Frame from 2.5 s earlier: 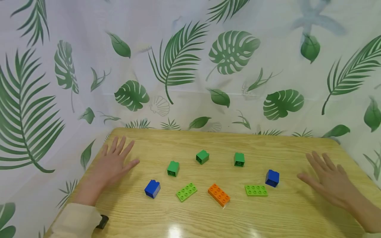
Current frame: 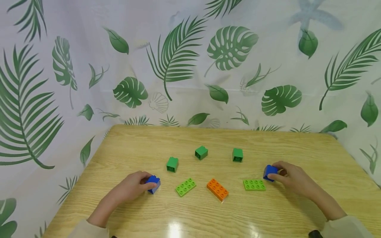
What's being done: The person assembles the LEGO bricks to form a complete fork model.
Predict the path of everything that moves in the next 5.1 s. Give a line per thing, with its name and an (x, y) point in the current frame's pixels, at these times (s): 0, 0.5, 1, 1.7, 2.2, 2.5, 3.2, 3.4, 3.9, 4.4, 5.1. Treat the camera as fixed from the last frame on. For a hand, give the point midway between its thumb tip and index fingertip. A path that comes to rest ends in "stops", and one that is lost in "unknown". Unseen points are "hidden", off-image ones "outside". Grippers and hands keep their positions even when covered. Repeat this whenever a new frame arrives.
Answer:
blue square brick: (153, 184) (153, 185) (150, 185) (147, 188) (149, 190) (151, 192) (165, 203) (170, 207) (183, 213) (190, 212) (194, 211)
blue square brick: (270, 173) (272, 172) (272, 173) (271, 174) (271, 173) (270, 173) (257, 175) (251, 176) (237, 180) (227, 187) (209, 198)
left hand: (165, 177) (165, 179) (160, 179) (157, 183) (159, 186) (161, 188) (173, 198) (178, 203) (189, 207) (196, 207) (199, 207)
right hand: (269, 167) (269, 168) (269, 168) (270, 169) (268, 168) (267, 168) (255, 170) (249, 171) (236, 176) (226, 183) (209, 193)

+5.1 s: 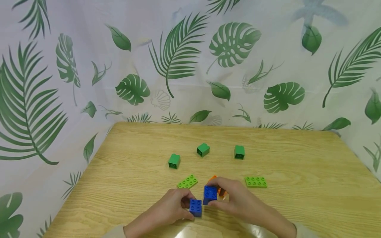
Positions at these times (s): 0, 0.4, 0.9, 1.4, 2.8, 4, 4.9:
blue square brick: (210, 194) (203, 200) (201, 200) (199, 201) stops
right hand: (210, 190) (204, 195) (202, 195) (200, 196) (199, 198) stops

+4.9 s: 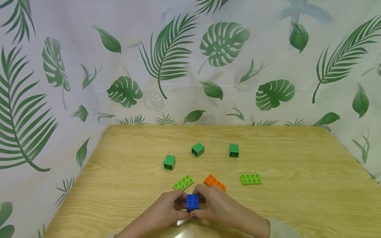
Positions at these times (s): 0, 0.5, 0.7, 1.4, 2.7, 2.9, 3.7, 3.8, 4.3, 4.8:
blue square brick: hidden (190, 213) (188, 214) (178, 213) (149, 184) (148, 181) stops
blue square brick: (192, 202) (189, 203) (186, 203) (176, 203) (145, 176) (144, 173) stops
left hand: (198, 202) (195, 204) (192, 204) (183, 205) (156, 180) (155, 177) (156, 162) (156, 161) (162, 159) (186, 165)
right hand: (197, 200) (198, 201) (202, 198) (228, 183) (255, 171) (256, 169) (255, 169) (254, 169) (252, 171) (250, 172)

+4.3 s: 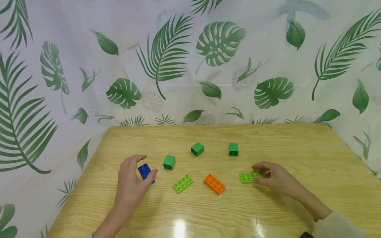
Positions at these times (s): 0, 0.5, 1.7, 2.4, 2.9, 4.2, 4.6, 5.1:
lime green flat plate: (183, 184) (183, 184) (186, 180) (187, 188) (191, 197) (207, 211) stops
lime green flat plate: (250, 177) (250, 177) (250, 177) (250, 186) (243, 199) (226, 211) stops
left hand: (161, 159) (185, 165) (195, 176) (197, 184) (202, 193) (216, 205) stops
right hand: (252, 169) (250, 171) (247, 174) (247, 182) (241, 195) (225, 207) stops

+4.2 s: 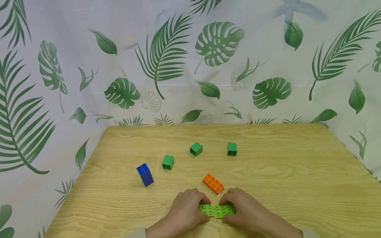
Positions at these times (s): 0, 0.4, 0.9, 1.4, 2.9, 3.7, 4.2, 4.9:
right hand: (224, 207) (223, 207) (222, 207) (222, 206) (245, 146) (235, 143) (233, 145) (235, 150)

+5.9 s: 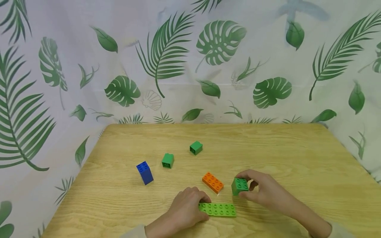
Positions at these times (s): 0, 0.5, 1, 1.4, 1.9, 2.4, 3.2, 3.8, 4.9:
green square brick: (239, 186) (235, 198) (234, 200) (233, 201) (232, 203) stops
right hand: (238, 180) (234, 191) (233, 194) (232, 195) (231, 197) (230, 200) (230, 202) stops

